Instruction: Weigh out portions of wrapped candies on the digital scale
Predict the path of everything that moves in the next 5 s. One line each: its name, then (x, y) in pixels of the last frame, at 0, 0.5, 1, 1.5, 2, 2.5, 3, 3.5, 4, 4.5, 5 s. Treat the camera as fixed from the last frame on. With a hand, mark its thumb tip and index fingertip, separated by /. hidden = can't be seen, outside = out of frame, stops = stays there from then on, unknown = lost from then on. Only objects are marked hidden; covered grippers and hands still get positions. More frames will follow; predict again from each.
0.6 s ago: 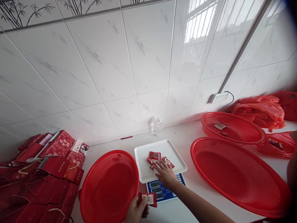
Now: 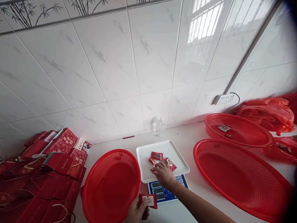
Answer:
red candy packet with pale label: (148, 201) (146, 201) (147, 200) (153, 201) (164, 167) hidden hidden hidden (165, 170) stops
left hand: (145, 195)/(147, 203) (144, 196)/(146, 203) (145, 195)/(147, 203) (151, 196)/(154, 199) (149, 198)/(151, 203) (147, 199)/(148, 203) (146, 200)/(148, 204) (148, 201)/(148, 205) (148, 201)/(150, 205) (145, 197)/(144, 199) (129, 202)/(126, 192)
right hand: (154, 172)/(151, 169) (152, 170)/(149, 165) (159, 163)/(157, 158) (155, 202)/(154, 203) (168, 166)/(167, 160) (156, 165)/(156, 154) (155, 163)/(153, 159) (156, 167)/(156, 159) (167, 171)/(165, 164) (171, 179)/(169, 171) (169, 182)/(167, 175)

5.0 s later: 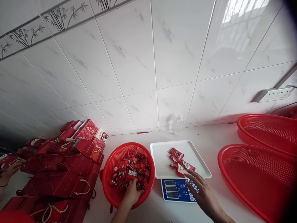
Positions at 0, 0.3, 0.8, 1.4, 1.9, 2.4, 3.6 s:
red candy packet with white emblem: (188, 167) (188, 167) (188, 167) (188, 167) (188, 167) hidden (182, 161)
red and white wrapped candy: hidden hidden (133, 177) (167, 161) stops
left hand: (141, 191)/(139, 182) (138, 190)/(138, 176) (132, 182)/(134, 172) (163, 165)/(159, 155) (152, 189)/(149, 173) (146, 193)/(147, 178) (145, 194)/(147, 178)
right hand: (185, 182)/(183, 175) (185, 183)/(181, 177) (184, 184)/(181, 179) (190, 185)/(186, 179) (194, 182)/(191, 176) (180, 172)/(182, 161) (184, 166)/(179, 160)

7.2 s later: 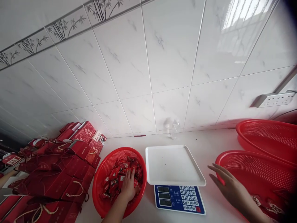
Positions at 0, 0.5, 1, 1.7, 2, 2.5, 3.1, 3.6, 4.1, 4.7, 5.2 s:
pinkish red candy pouch: hidden hidden hidden (127, 163) (161, 171) (179, 173) (177, 165) stops
small red candy bar: hidden hidden hidden hidden (155, 161) (165, 156) stops
tiny red wrapped candy: hidden hidden hidden hidden (157, 159) (169, 149) stops
dark red candy pouch: hidden hidden hidden hidden hidden hidden hidden (125, 173) (140, 166) (167, 166) (167, 166)
large red packet with white stripe: hidden hidden hidden hidden hidden hidden hidden hidden hidden (124, 184) (123, 174)
left hand: (135, 187)/(133, 170) (137, 178)/(137, 171) (126, 171)/(125, 170) (129, 162)/(130, 162) (158, 157)/(157, 157) (154, 165)/(152, 160) (134, 181)/(128, 168) (134, 182)/(135, 177) (143, 166)/(143, 168) (141, 165)/(144, 170) (126, 191)/(126, 179)
right hand: (209, 174)/(206, 167) (188, 188)/(183, 181) (189, 190)/(184, 183) (192, 192)/(187, 186) (190, 193)/(184, 185) (188, 191)/(182, 183) (184, 184)/(180, 175) (189, 192)/(186, 184) (188, 193)/(183, 184) (196, 200)/(191, 191) (185, 195)/(181, 186)

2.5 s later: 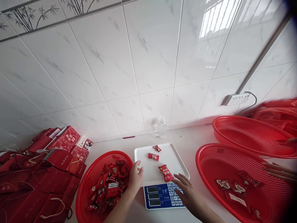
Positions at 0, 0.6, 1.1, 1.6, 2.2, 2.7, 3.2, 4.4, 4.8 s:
pinkish red candy pouch: (166, 173) (163, 165) stops
dark red candy pouch: hidden hidden (113, 179) (128, 171) (155, 167) stops
large red packet with white stripe: hidden hidden hidden hidden (111, 193) (111, 181) (138, 164) (147, 152) (148, 162)
left hand: (142, 167)/(141, 162) (123, 187)/(117, 173) (123, 187)/(124, 182) (132, 170)/(132, 172) (130, 170)/(133, 173) (114, 199)/(115, 185) (140, 166)/(136, 155) (135, 185)/(131, 173) (134, 197)/(130, 190)
right hand: (174, 188)/(170, 181) (171, 182)/(168, 173) (176, 189)/(172, 181) (174, 190)/(170, 182) (182, 196)/(177, 188) (172, 193)/(168, 184) (176, 195)/(171, 186) (154, 160)/(152, 153) (177, 184)/(176, 176)

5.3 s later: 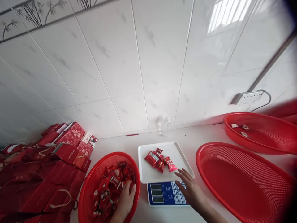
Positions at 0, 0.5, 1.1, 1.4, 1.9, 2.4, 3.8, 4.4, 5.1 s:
pinkish red candy pouch: (170, 164) (170, 164) (171, 162) (205, 161) (229, 172) (229, 172) (229, 172) hidden hidden
left hand: (134, 186)/(132, 182) (140, 194)/(136, 179) (138, 189)/(133, 175) (138, 189)/(134, 175) (137, 189)/(134, 175) (137, 190)/(133, 175) (137, 186)/(133, 174) (129, 190)/(129, 179) (123, 180)/(121, 179)
right hand: (176, 181)/(174, 173) (217, 139)/(234, 129) (174, 168)/(167, 160) (207, 166)/(202, 159) (159, 172)/(156, 161) (197, 160)/(195, 156) (173, 155)/(174, 155) (202, 171)/(203, 165) (190, 177)/(187, 174)

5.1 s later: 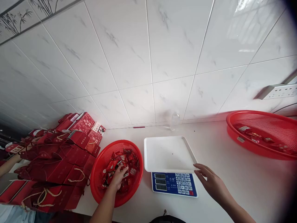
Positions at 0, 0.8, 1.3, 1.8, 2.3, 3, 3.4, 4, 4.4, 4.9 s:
red candy bar with white label: hidden (158, 161) (164, 159) stops
small dark red candy: hidden hidden hidden hidden hidden hidden hidden (131, 162) (140, 152) (162, 152)
left hand: (128, 166)/(127, 166) (161, 150)/(157, 148) (153, 151)/(152, 146) (158, 151)/(154, 142) (135, 150)/(134, 145) (127, 167)/(128, 167) (128, 177)/(129, 171) (134, 166)/(133, 160) (142, 153)/(140, 152) (161, 153)/(161, 150)
right hand: (195, 170)/(193, 167) (194, 175)/(190, 171) (192, 176)/(187, 172) (191, 177)/(186, 173) (192, 179)/(187, 175) (190, 180)/(186, 176) (190, 180)/(185, 176) (189, 180)/(185, 176) (190, 181)/(185, 176) (191, 181)/(186, 176)

